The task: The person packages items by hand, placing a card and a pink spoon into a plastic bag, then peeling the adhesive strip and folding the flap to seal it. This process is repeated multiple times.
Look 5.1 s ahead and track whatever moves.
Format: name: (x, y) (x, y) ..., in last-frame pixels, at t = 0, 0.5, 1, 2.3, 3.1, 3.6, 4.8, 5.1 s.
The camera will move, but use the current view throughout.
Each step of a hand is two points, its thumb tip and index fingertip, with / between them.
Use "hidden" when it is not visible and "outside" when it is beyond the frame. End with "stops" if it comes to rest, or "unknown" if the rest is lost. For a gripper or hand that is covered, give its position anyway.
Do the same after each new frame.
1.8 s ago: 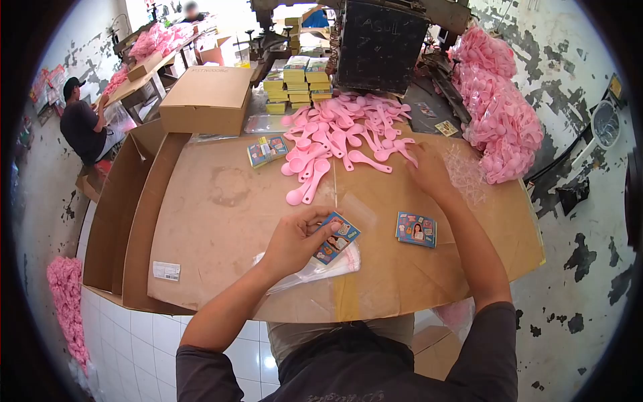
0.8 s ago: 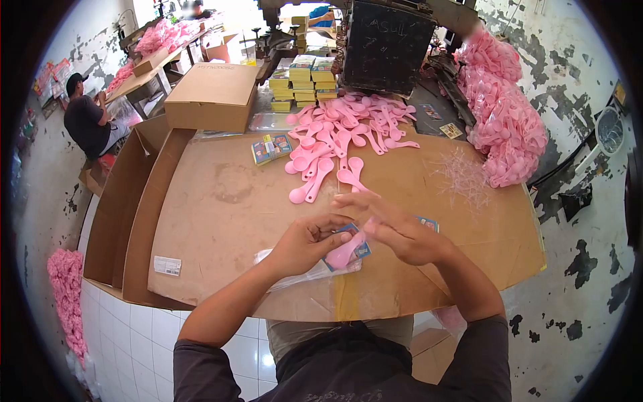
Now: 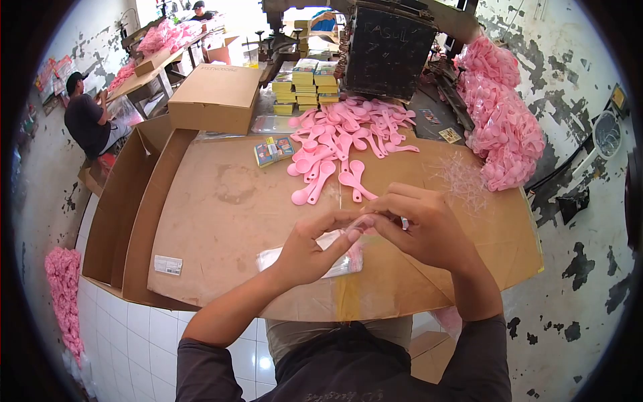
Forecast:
blue picture card with yellow back: (354, 254) (357, 260) (355, 257) (359, 244) (356, 243) (338, 251) hidden hidden
clear plastic bag: (356, 233) (357, 255) (356, 249) (359, 243) (355, 242) (337, 248) hidden hidden
pink plastic spoon: hidden hidden hidden hidden (354, 266) (342, 280) hidden hidden
blue picture card with yellow back: (426, 229) (426, 229) (426, 229) (426, 229) (426, 229) (426, 229) (350, 257) (363, 206)
clear plastic bag: hidden hidden hidden hidden hidden hidden (311, 255) (314, 224)
left hand: (355, 237)/(362, 213) (351, 228)/(352, 211) (348, 227)/(354, 212) (341, 225)/(350, 214) (342, 227)/(346, 217) (326, 253)/(328, 236) (325, 224)/(321, 219) (314, 208)/(311, 191)
right hand: (373, 222)/(376, 215) (365, 221)/(367, 211) (454, 189)/(451, 194) (377, 220)/(371, 216) (372, 220)/(365, 211) (362, 237)/(352, 222) (363, 256)/(355, 248) (372, 208)/(365, 190)

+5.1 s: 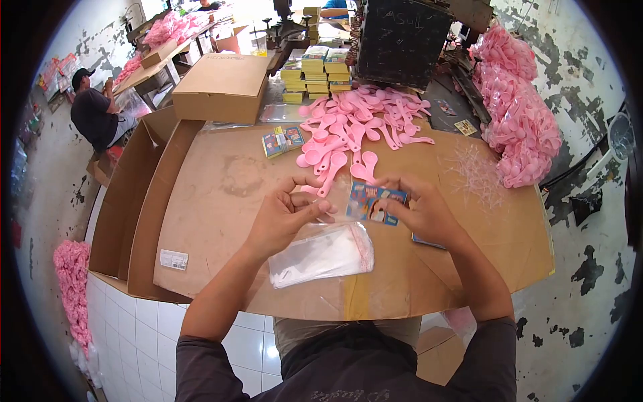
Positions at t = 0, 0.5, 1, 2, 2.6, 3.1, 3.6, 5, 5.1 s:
blue picture card with yellow back: (376, 204) (350, 221) (323, 228) (333, 240) (354, 245) (382, 252) (372, 264) (373, 231) (373, 233)
clear plastic bag: (323, 221) (331, 232) (323, 227) (329, 242) (359, 233) (376, 237) (366, 250) (367, 233) (369, 235)
pink plastic spoon: (364, 175) (366, 177) (369, 179) (363, 214) (361, 235) hidden hidden hidden (365, 264)
left hand: (323, 204)/(321, 185) (341, 223)/(340, 197) (323, 200)/(327, 189) (337, 218)/(341, 205) (342, 214)/(350, 194) (372, 215)/(380, 198) (374, 221)/(374, 185) (357, 210)/(362, 200) (356, 210)/(362, 201)
right hand: (385, 205)/(378, 185) (359, 212)/(352, 195) (382, 191)/(388, 185) (381, 210)/(362, 194) (374, 216)/(373, 210) (397, 198)/(396, 186) (386, 206)/(385, 189) (383, 207)/(376, 200) (385, 208)/(377, 202)

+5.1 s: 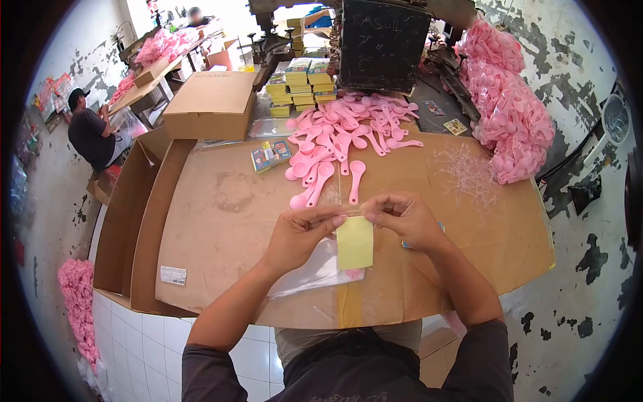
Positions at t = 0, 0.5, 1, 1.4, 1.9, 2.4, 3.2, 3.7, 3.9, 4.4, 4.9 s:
blue picture card with yellow back: (355, 243) (356, 245) (355, 234) (236, 196) hidden hidden hidden hidden hidden hidden hidden
clear plastic bag: (355, 244) (356, 246) (355, 236) (236, 198) hidden hidden hidden hidden hidden hidden hidden
pink plastic spoon: (354, 272) (353, 275) (299, 247) (261, 224) hidden hidden hidden hidden hidden hidden hidden
blue picture card with yellow back: (418, 245) (418, 245) (418, 245) (418, 245) (423, 234) (404, 233) (358, 226) (318, 242) (314, 240) (323, 247) (323, 251)
clear plastic bag: hidden hidden hidden (311, 267) (311, 267) (315, 263) (314, 253) (319, 243) (318, 236) (323, 248) (322, 252)
pink plastic spoon: (356, 180) (356, 180) (356, 180) (356, 180) (356, 180) (356, 180) (356, 180) (356, 180) (353, 173) (359, 191) (359, 197)
left hand: (340, 221)/(346, 211) (336, 221)/(345, 214) (335, 218)/(341, 200) (216, 200)/(224, 194) (319, 245)/(318, 225) (327, 235)/(325, 231) (332, 231)/(331, 204) (326, 227)/(327, 208) (321, 220)/(325, 205) (331, 230)/(338, 216) (329, 223)/(334, 212)
right hand: (370, 217)/(361, 211) (377, 221)/(368, 218) (372, 235)/(360, 218) (410, 220)/(405, 202) (424, 232)/(425, 219) (404, 224)/(403, 214) (369, 223)/(361, 205) (348, 215)/(344, 212) (358, 196)/(354, 189) (365, 178)/(373, 146) (370, 189)/(379, 161)

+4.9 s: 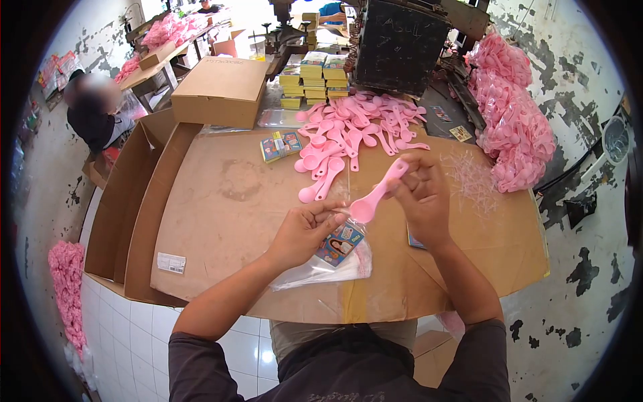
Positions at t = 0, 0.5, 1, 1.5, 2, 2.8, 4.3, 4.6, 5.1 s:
blue picture card with yellow back: (340, 243) (339, 249) (340, 252) (360, 261) (388, 272) (363, 249) (374, 240) (374, 240) (373, 224)
clear plastic bag: (336, 245) (336, 250) (338, 250) (373, 247) (389, 266) (364, 236) (374, 242) (374, 242) (372, 225)
pink plastic spoon: (378, 192) (374, 202) (337, 247) (369, 239) hidden hidden (367, 270) (369, 269) hidden
left hand: (343, 216)/(347, 206) (347, 223)/(351, 214) (344, 217)/(352, 209) (361, 239)/(368, 201) (382, 226)/(385, 200) (357, 214)/(360, 188) (353, 215)/(362, 209) (357, 220)/(363, 213) (360, 222)/(363, 211)
right hand: (389, 186)/(398, 158) (383, 189)/(387, 162) (377, 206)/(369, 189) (395, 218)/(388, 209) (400, 214)/(399, 201) (491, 180)/(489, 165) (395, 217)/(385, 213) (389, 221)/(383, 214) (389, 228)/(381, 212)

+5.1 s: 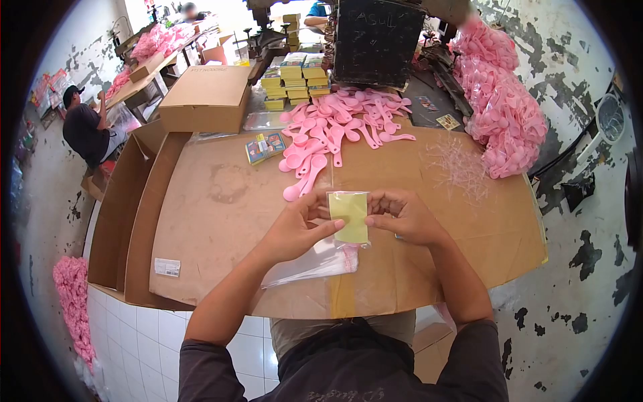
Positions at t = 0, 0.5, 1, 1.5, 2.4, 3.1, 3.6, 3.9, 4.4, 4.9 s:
blue picture card with yellow back: (349, 217) (128, 165) hidden hidden hidden hidden hidden hidden hidden hidden
clear plastic bag: (349, 218) (128, 165) hidden hidden hidden hidden hidden hidden hidden hidden
blue picture card with yellow back: (411, 227) (412, 226) (408, 210) (360, 224) (311, 233) (309, 236) (319, 236) (320, 228) (320, 235) (325, 247)
clear plastic bag: hidden (304, 256) (309, 256) (306, 249) (313, 244) (316, 239) (319, 238) (323, 226) (320, 240) (325, 250)
pink plastic spoon: hidden hidden hidden hidden hidden hidden (368, 190) (365, 188) (361, 215) (332, 251)
bunch of pink plastic spoons: (303, 166) (303, 166) (303, 166) (303, 166) (303, 166) (335, 168) (351, 165) stops
left hand: (338, 217)/(342, 205) (259, 177)/(261, 161) (319, 234)/(317, 230) (317, 219)/(316, 210) (322, 217)/(318, 192) (324, 222)/(330, 215) (325, 218)/(330, 211) (322, 211)/(325, 200) (329, 220)/(334, 207) (334, 231)/(343, 220)
right hand: (369, 221)/(360, 205) (416, 223)/(413, 204) (411, 208)/(410, 197) (365, 222)/(361, 209) (339, 220)/(338, 209) (341, 179)/(330, 163) (382, 189)/(374, 179) (379, 191)/(376, 185) (368, 211)/(367, 206) (352, 221)/(320, 200)

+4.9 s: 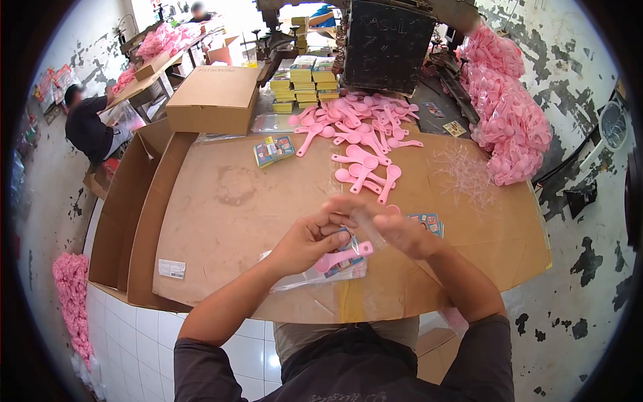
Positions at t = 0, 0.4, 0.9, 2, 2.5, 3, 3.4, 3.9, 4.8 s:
blue picture card with yellow back: (342, 253) (352, 253) (367, 252) (354, 258) (353, 245) (356, 243) (359, 247) (358, 247) (348, 229)
clear plastic bag: (338, 255) (350, 246) (367, 247) (354, 251) (353, 245) (356, 245) (359, 248) (358, 249) (347, 231)
pink plastic spoon: (343, 256) (355, 251) (372, 272) hidden hidden (351, 272) (356, 276) (356, 276) hidden
left hand: (346, 237)/(355, 225) (341, 235)/(350, 206) (346, 231)/(352, 209) (342, 228)/(345, 205) (334, 215)/(335, 194) (338, 223)/(344, 213) (335, 232)/(345, 219) (338, 230)/(346, 221) (332, 238)/(335, 214)
right hand: (367, 227)/(335, 205) (374, 224)/(373, 219) (372, 212)/(371, 204) (489, 176)/(487, 163) (361, 237)/(351, 213) (372, 218)/(365, 212) (380, 223)/(371, 219) (375, 225)/(368, 219) (378, 230)/(366, 218)

